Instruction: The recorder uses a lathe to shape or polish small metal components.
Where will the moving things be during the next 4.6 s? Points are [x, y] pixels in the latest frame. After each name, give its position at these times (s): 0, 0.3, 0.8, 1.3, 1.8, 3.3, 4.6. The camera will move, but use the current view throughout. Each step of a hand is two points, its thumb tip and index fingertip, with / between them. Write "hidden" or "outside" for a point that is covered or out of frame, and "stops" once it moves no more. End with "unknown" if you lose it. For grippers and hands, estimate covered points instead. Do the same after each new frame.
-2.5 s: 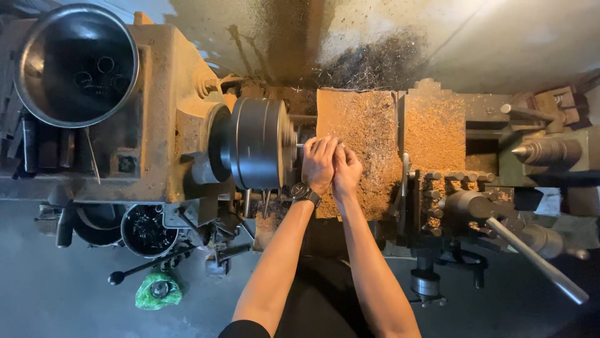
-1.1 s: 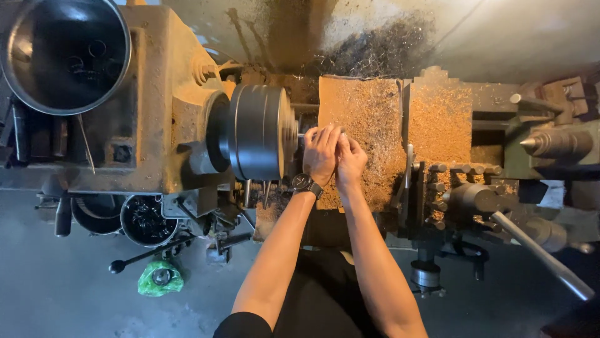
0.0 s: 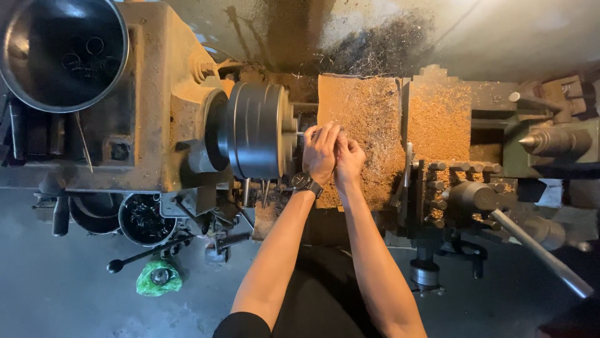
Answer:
small metal ring: [341, 130] [341, 129] [342, 129] [343, 131] [343, 135] [361, 194] hidden
left hand: [336, 136]/[338, 124] [337, 136]/[339, 123] [337, 137]/[339, 124] [337, 137]/[339, 125] [338, 137]/[339, 125] [348, 200]/[351, 190] [135, 216]/[132, 215]
right hand: [343, 134]/[336, 135] [342, 134]/[335, 135] [345, 133]/[337, 136] [345, 134]/[338, 136] [346, 135]/[339, 131] [356, 200]/[372, 184] [213, 262]/[211, 255]

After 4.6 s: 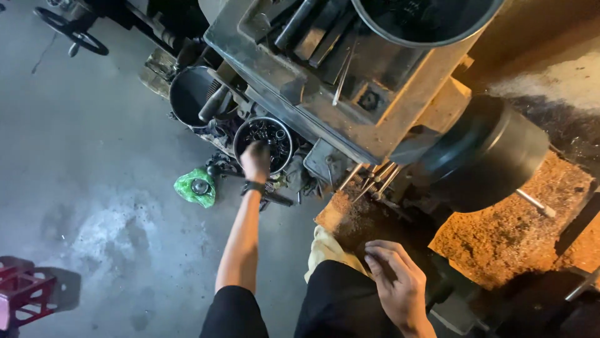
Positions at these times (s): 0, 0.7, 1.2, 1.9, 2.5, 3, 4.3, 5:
small metal ring: hidden hidden [455, 287] [544, 231] [540, 209] [547, 204] hidden hidden
left hand: [261, 142]/[258, 138] [283, 170]/[279, 169] [449, 294]/[454, 264] [538, 246]/[561, 217] [546, 211]/[552, 201] stops
right hand: [372, 256]/[374, 249] [390, 257]/[393, 250] [479, 291]/[474, 281] [552, 240]/[546, 229] [534, 210]/[527, 198] [538, 207]/[522, 200] [535, 205]/[513, 202] [537, 207]/[521, 200]

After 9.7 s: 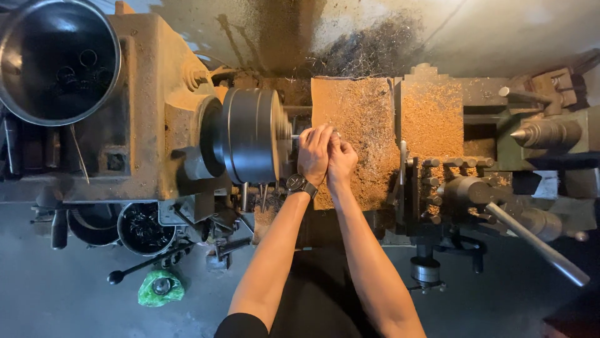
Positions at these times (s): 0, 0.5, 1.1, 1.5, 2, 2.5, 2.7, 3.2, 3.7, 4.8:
small metal ring: [336, 132] [336, 135] [337, 133] [335, 131] [362, 156] [347, 169] [348, 171] [337, 140] stops
left hand: [331, 139]/[331, 127] [332, 138]/[333, 128] [332, 139]/[333, 127] [331, 140]/[332, 128] [338, 176]/[340, 169] [333, 168]/[344, 172] [334, 171]/[343, 168] [336, 151]/[328, 125] [332, 139]/[332, 129] [331, 139]/[333, 129]
right hand: [336, 136]/[329, 141] [337, 135]/[329, 140] [337, 136]/[331, 137] [336, 135]/[331, 135] [358, 160]/[366, 147] [346, 176]/[354, 160] [343, 178]/[350, 162] [345, 138]/[335, 136] [336, 138]/[331, 137] [337, 139]/[332, 134]

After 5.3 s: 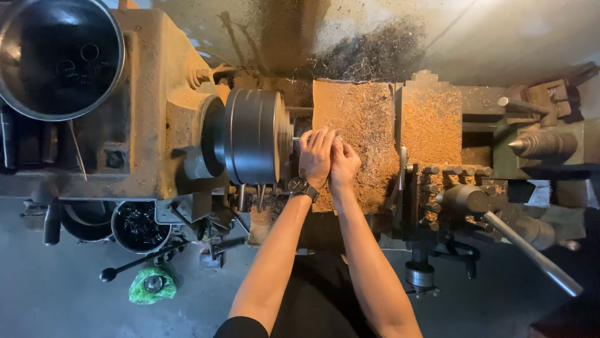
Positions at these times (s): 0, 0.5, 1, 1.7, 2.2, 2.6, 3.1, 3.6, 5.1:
left hand: [334, 141]/[334, 130] [332, 141]/[334, 131] [332, 141]/[335, 130] [332, 141]/[334, 129] [331, 142]/[333, 129] [333, 141]/[334, 129] [332, 143]/[334, 130] [333, 141]/[334, 130] [171, 145]/[153, 137]
right hand: [338, 141]/[331, 138] [337, 139]/[330, 140] [338, 138]/[331, 143] [338, 139]/[331, 140] [339, 138]/[332, 143] [339, 139]/[332, 141] [339, 139]/[330, 143] [338, 139]/[332, 136] [325, 226]/[326, 223]

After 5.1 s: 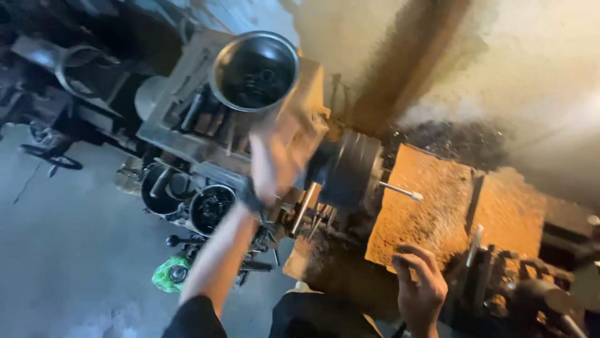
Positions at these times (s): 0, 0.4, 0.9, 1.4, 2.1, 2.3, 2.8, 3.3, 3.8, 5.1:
small metal ring: hidden hidden hidden hidden [350, 270] [377, 274] [422, 203] [416, 192] stops
left hand: [314, 144]/[305, 134] [206, 94]/[196, 86] [211, 221]/[209, 222] [219, 217]/[218, 214] [347, 267]/[351, 267] [373, 270]/[375, 271] [414, 216]/[415, 194] [414, 193]/[418, 183] stops
right hand: [398, 257]/[401, 254] [328, 244]/[330, 241] [260, 259]/[261, 252] [268, 256]/[270, 249] [348, 287]/[356, 258] [378, 285]/[386, 263] [431, 208]/[427, 202] [414, 195]/[410, 191] stops

